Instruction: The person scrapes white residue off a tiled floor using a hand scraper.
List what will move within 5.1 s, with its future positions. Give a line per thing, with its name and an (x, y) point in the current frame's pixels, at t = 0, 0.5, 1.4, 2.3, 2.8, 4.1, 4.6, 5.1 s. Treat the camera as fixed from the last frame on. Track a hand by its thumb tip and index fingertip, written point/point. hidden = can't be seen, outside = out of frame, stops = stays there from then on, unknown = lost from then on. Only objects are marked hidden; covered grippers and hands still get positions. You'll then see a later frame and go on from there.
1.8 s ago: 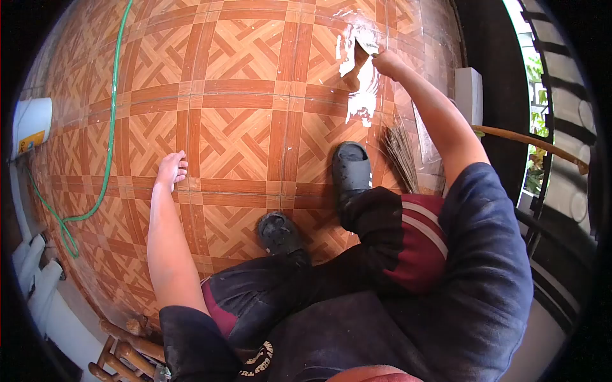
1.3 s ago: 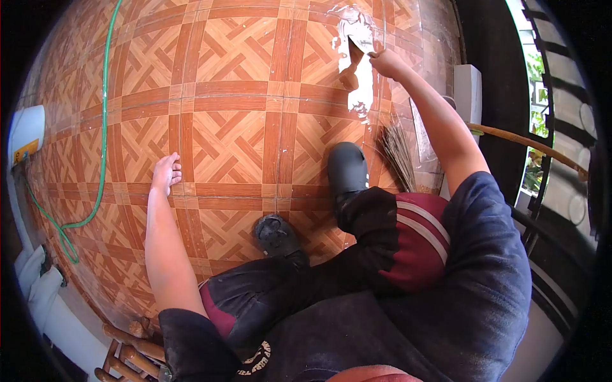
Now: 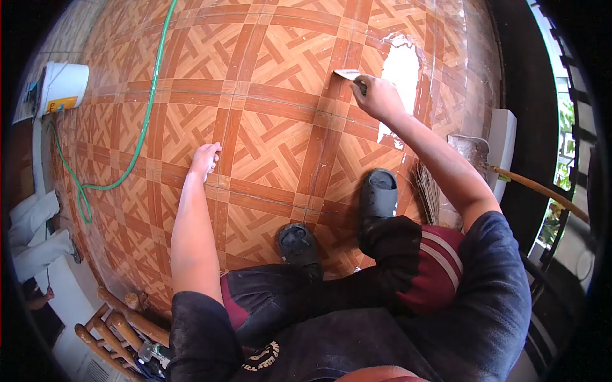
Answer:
metal hand scraper with dark handle: (354, 78) (334, 55) (318, 68) (358, 37) (357, 69) (364, 56) (391, 142) (391, 66)
left hand: (217, 143)/(219, 150) (201, 165)/(203, 172) (190, 169)/(193, 175) (201, 161)/(204, 167) (205, 159)/(207, 165) (208, 158)/(209, 163) (207, 159)/(208, 165) (198, 167)/(201, 174)
right hand: (358, 84)/(360, 82) (340, 56)/(345, 61) (324, 79)/(330, 82) (360, 49)/(365, 55) (362, 78)/(370, 85) (369, 71)/(371, 73) (399, 160)/(397, 152) (394, 79)/(395, 81)

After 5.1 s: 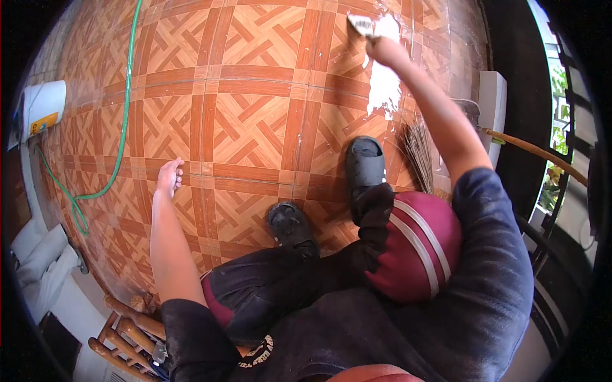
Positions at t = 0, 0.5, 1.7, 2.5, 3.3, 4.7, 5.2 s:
metal hand scraper with dark handle: (365, 30) (337, 50) (272, 144) (263, 149) (331, 66) (297, 55) (301, 57)
left hand: (179, 158)/(182, 163) (184, 146)/(187, 152) (179, 136)/(184, 142) (184, 137)/(188, 142) (192, 119)/(197, 125) (183, 142)/(187, 147) (184, 142)/(188, 146)
right hand: (369, 43)/(372, 46) (345, 71)/(349, 70) (292, 159)/(296, 153) (274, 177)/(274, 170) (354, 88)/(357, 84) (319, 79)/(328, 77) (320, 89)/(330, 84)

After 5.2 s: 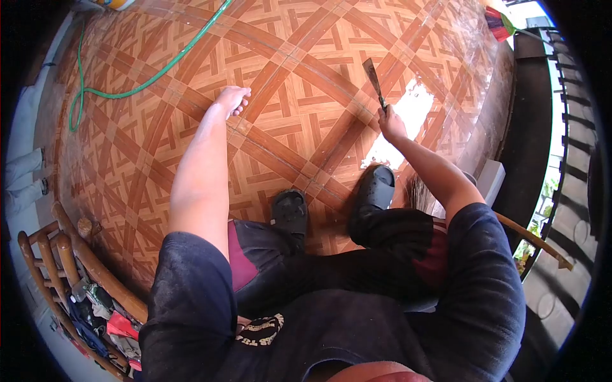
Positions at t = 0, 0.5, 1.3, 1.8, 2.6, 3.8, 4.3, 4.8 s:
metal hand scraper with dark handle: (376, 83) (376, 88) (381, 81) (373, 89) (378, 82) (348, 97) (310, 96) (290, 74)
left hand: (250, 89)/(248, 96) (249, 88)/(247, 95) (248, 89)/(245, 96) (247, 89)/(245, 96) (247, 90)/(246, 97) (234, 98)/(231, 104) (225, 100)/(224, 107) (221, 96)/(222, 103)
right hand: (378, 113)/(384, 113) (376, 111)/(384, 114) (378, 109)/(384, 111) (373, 114)/(380, 115) (374, 110)/(381, 115) (352, 119)/(359, 121) (321, 110)/(328, 106) (301, 82)/(307, 82)

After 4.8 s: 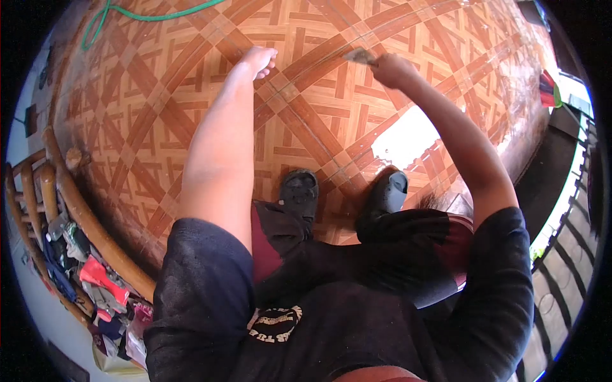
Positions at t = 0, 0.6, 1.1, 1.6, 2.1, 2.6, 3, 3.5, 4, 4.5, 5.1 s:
metal hand scraper with dark handle: (365, 59) (373, 82) (340, 32) (323, 44) (337, 52) (328, 17) (321, 1) (328, 26) (293, 17) (296, 30) (289, 46)
left hand: (279, 52)/(276, 59) (294, 36)/(294, 43) (202, 84)/(202, 87) (205, 206)/(203, 208) (215, 187)/(214, 191) (222, 188)/(220, 192) (229, 192)/(227, 195) (228, 188)/(224, 189) (227, 189)/(223, 192) (231, 190)/(225, 189) (217, 179)/(213, 182)
right hand: (375, 73)/(379, 75) (385, 88)/(386, 77) (350, 45)/(347, 36) (323, 60)/(335, 63) (338, 61)/(346, 68) (329, 35)/(336, 41) (324, 14)/(330, 20) (328, 30)/(336, 36) (296, 31)/(306, 35) (298, 42)/(306, 46) (293, 55)/(299, 59)

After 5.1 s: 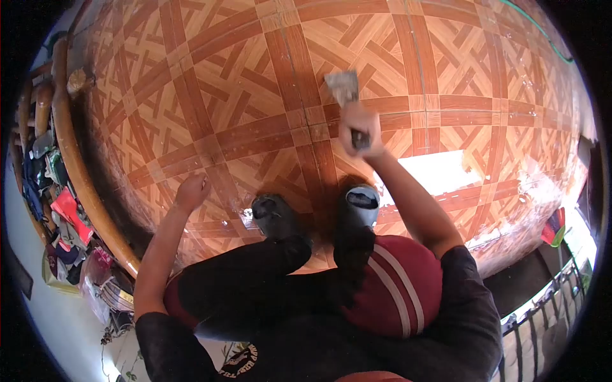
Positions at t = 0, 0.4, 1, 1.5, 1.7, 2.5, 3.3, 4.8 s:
metal hand scraper with dark handle: (348, 100) (342, 82) (334, 33) (289, 67) (285, 74) (292, 72) (296, 87) (292, 77)
left hand: (210, 183)/(205, 181) (210, 177)/(204, 175) (214, 188)/(211, 183) (208, 189)/(204, 188) (208, 194)/(203, 193) (210, 196)/(206, 193) (210, 194)/(207, 190) (212, 201)/(207, 199)
right hand: (347, 115)/(351, 124) (338, 100)/(345, 108) (328, 43)/(334, 54) (283, 85)/(292, 93) (279, 93)/(288, 99) (284, 92)/(295, 99) (284, 105)/(295, 109) (293, 118)/(297, 114)

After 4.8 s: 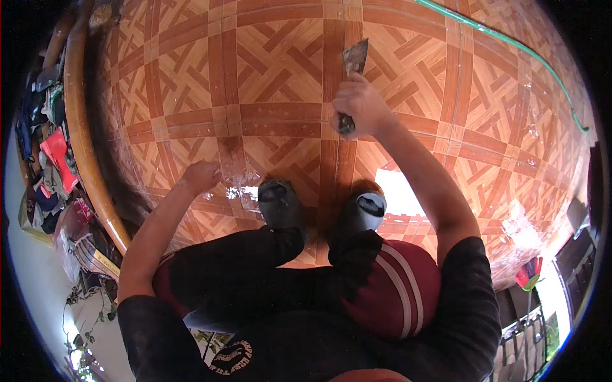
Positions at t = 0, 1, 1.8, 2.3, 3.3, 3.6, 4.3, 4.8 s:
metal hand scraper with dark handle: (353, 73) (358, 81) (356, 81) (358, 83) (355, 91) (373, 117) (404, 95) (348, 101)
left hand: (218, 174)/(214, 170) (219, 169)/(216, 163) (217, 174)/(212, 170) (217, 173)/(213, 168) (216, 175)/(212, 170) (218, 147)/(221, 141) (270, 162)/(263, 153) (193, 131)/(193, 130)
right hand: (341, 112)/(348, 110) (341, 123)/(351, 120) (342, 127)/(351, 124) (342, 127)/(351, 124) (340, 138)/(347, 133) (361, 142)/(367, 139) (412, 100)/(418, 91) (364, 122)/(361, 105)

